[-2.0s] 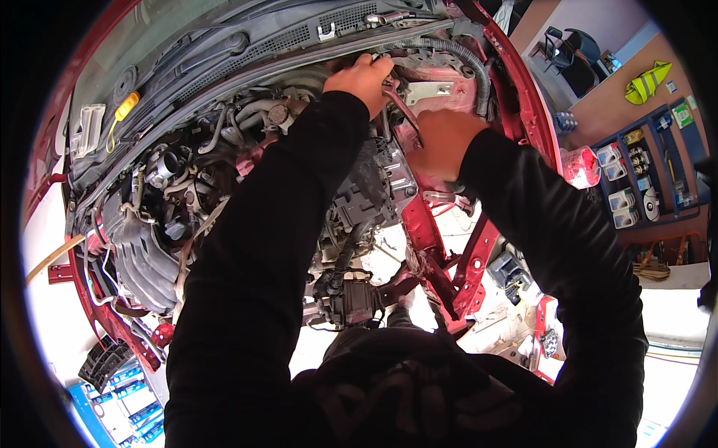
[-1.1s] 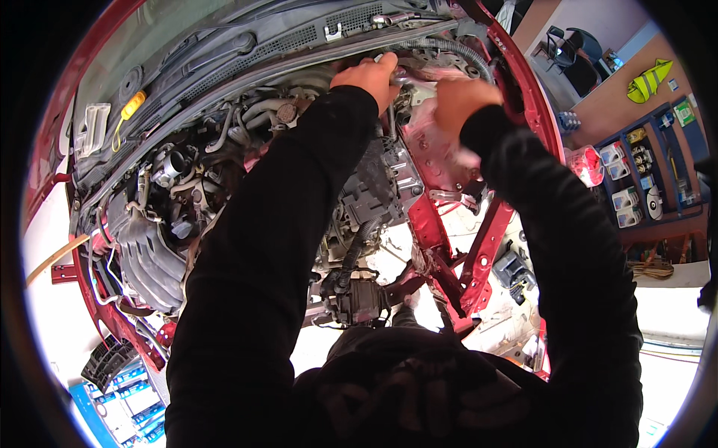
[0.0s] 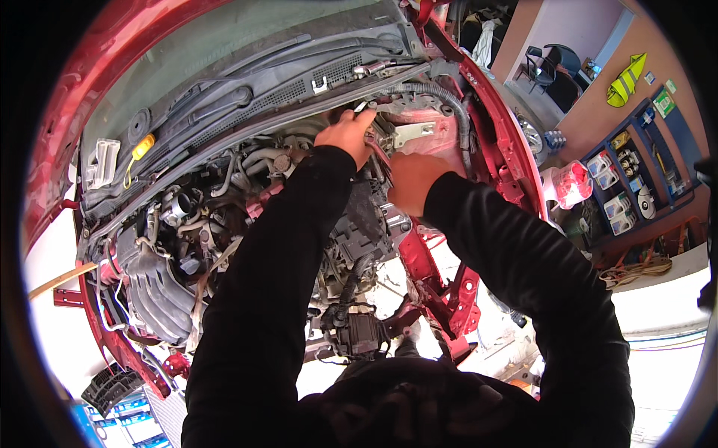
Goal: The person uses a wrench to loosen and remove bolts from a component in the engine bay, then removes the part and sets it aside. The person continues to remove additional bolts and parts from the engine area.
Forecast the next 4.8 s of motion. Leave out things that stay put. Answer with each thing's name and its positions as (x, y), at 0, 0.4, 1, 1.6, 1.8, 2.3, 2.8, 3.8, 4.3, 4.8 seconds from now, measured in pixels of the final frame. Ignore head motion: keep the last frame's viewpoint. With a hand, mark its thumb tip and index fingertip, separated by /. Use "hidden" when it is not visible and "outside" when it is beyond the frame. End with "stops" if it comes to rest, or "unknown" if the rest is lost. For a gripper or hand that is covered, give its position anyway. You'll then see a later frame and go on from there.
ratchet wrench with dark green handle: (385, 167) (406, 153) (387, 166) (424, 127) (398, 157) (409, 142) (402, 157) (399, 158) (414, 116) (394, 158)
left hand: (373, 143)/(374, 120) (375, 141)/(374, 127) (373, 142)/(371, 124) (380, 120)/(383, 114) (368, 117)/(375, 113) (377, 119)/(379, 112) (373, 119)/(377, 114) (372, 118)/(372, 115) (377, 116)/(378, 116) (370, 113)/(372, 114)
right hand: (405, 171)/(411, 160) (419, 167)/(425, 158) (406, 177)/(413, 166) (440, 131)/(442, 128) (406, 190)/(412, 159) (410, 154)/(417, 141) (407, 173)/(419, 163) (409, 163)/(414, 150) (430, 124)/(433, 110) (405, 169)/(413, 158)

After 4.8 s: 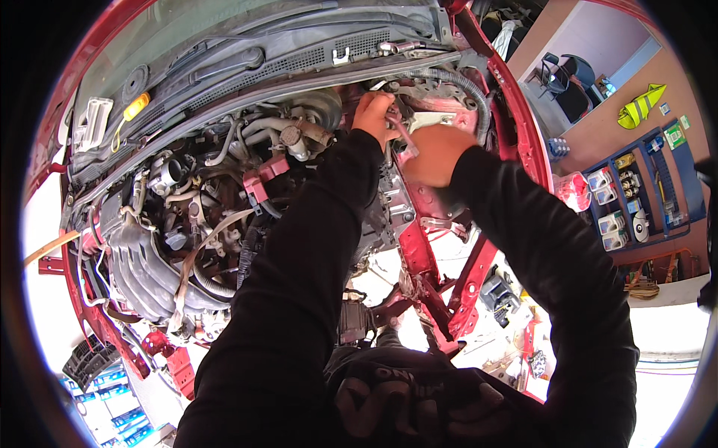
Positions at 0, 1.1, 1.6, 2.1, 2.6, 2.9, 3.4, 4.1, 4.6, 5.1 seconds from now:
ratchet wrench with dark green handle: (409, 144) (440, 108) (418, 146) (440, 107) (408, 145) (423, 125) (415, 140) (406, 154) (441, 143) (431, 156)
left hand: (389, 93)/(391, 95) (394, 91)/(395, 94) (394, 88)/(396, 91) (392, 89)/(393, 92) (390, 86)/(393, 90) (386, 88)/(388, 89) (384, 86)/(393, 90) (395, 95)/(399, 108) (410, 96)/(416, 100) (414, 97)/(419, 104)
right hand: (421, 158)/(429, 148) (443, 137)/(456, 122) (434, 161)/(444, 146) (441, 132)/(453, 121) (426, 173)/(438, 160) (434, 146)/(443, 133) (431, 166)/(436, 143) (410, 191)/(428, 171) (452, 168)/(464, 150) (438, 184)/(453, 163)

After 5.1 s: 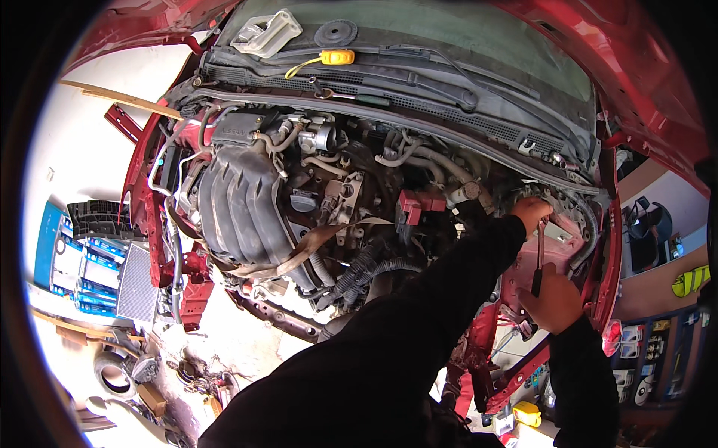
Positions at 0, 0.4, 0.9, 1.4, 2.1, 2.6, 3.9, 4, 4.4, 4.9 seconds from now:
ratchet wrench with dark green handle: (540, 260) (547, 259) (571, 232) (543, 257) (537, 256) (560, 245) (543, 253) (551, 249) (565, 236) (570, 241)
right hand: (536, 285)/(554, 275) (549, 270)/(561, 263) (560, 258)/(574, 250) (542, 273)/(558, 267) (535, 288)/(554, 275) (552, 268)/(566, 263) (551, 267)/(561, 262) (557, 261)/(564, 254) (563, 255)/(569, 250) (574, 258)/(583, 251)

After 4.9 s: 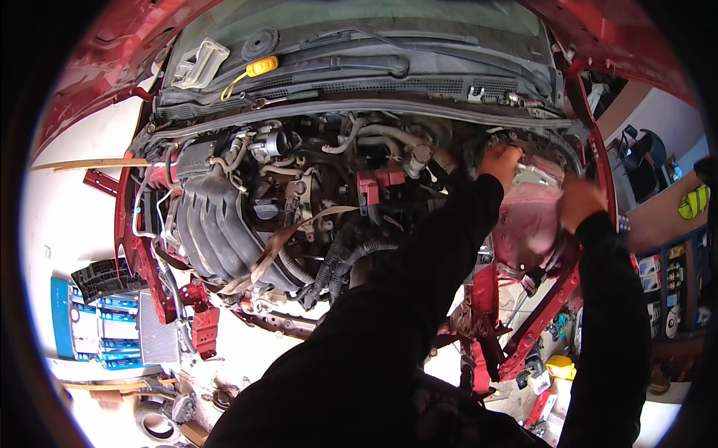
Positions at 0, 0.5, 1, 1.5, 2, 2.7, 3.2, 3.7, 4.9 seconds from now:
ratchet wrench with dark green handle: (552, 181) (528, 203) (547, 180) (525, 192) (535, 184) (539, 189) (543, 179) (509, 197) (543, 181)
left hand: (516, 147)/(517, 152) (515, 146)/(516, 150) (519, 147)/(517, 152) (512, 146)/(510, 150) (505, 143)/(507, 150) (517, 166)/(516, 149) (503, 140)/(503, 150) (501, 138)/(502, 147) (506, 147)/(506, 151)
right hand: (560, 199)/(568, 190) (533, 226)/(544, 213) (538, 201)/(550, 192) (529, 215)/(539, 207) (541, 203)/(552, 200) (544, 208)/(551, 196) (550, 204)/(555, 198) (526, 215)/(531, 198) (547, 204)/(550, 195)

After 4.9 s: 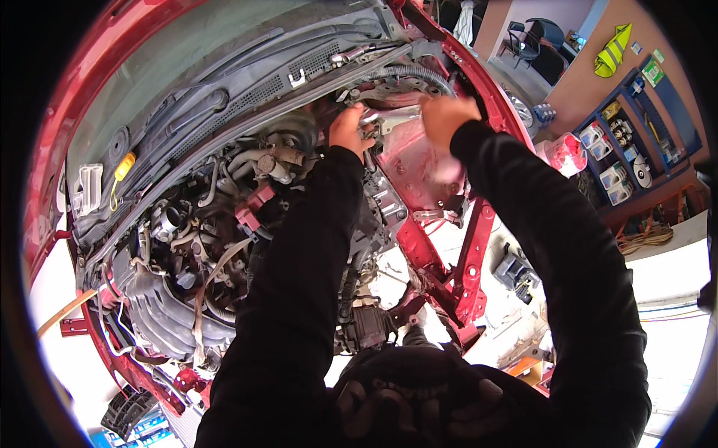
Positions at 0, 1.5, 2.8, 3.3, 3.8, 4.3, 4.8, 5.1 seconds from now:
ratchet wrench with dark green handle: (411, 115) (401, 115) (401, 127) (411, 101) (383, 174) (374, 158) (400, 101) (388, 148)
left hand: (358, 106)/(363, 109) (354, 103)/(359, 110) (354, 104)/(357, 111) (369, 105)/(370, 110) (360, 101)/(360, 126) (344, 97)/(355, 123) (344, 98)/(356, 117) (356, 95)/(366, 112)
right hand: (423, 135)/(423, 124) (409, 132)/(416, 125) (415, 145)/(421, 138) (433, 95)/(433, 81) (379, 190)/(379, 194) (414, 167)/(393, 174) (438, 86)/(442, 95) (419, 170)/(431, 174)

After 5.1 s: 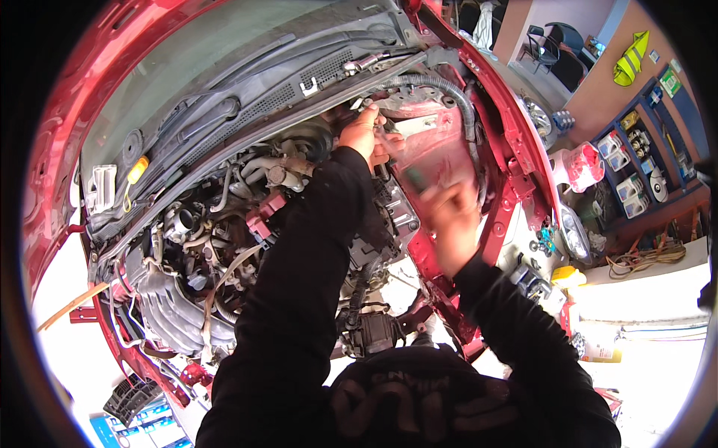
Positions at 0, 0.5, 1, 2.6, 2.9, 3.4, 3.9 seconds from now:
ratchet wrench with dark green handle: (401, 160) (407, 152) (405, 144) (395, 160) (397, 161) (404, 141) (414, 121)
right hand: (430, 186)/(443, 190) (443, 176)/(453, 184) (425, 158)/(420, 140) (413, 164)/(419, 157) (404, 170)/(409, 150) (416, 153)/(417, 145) (424, 131)/(431, 120)

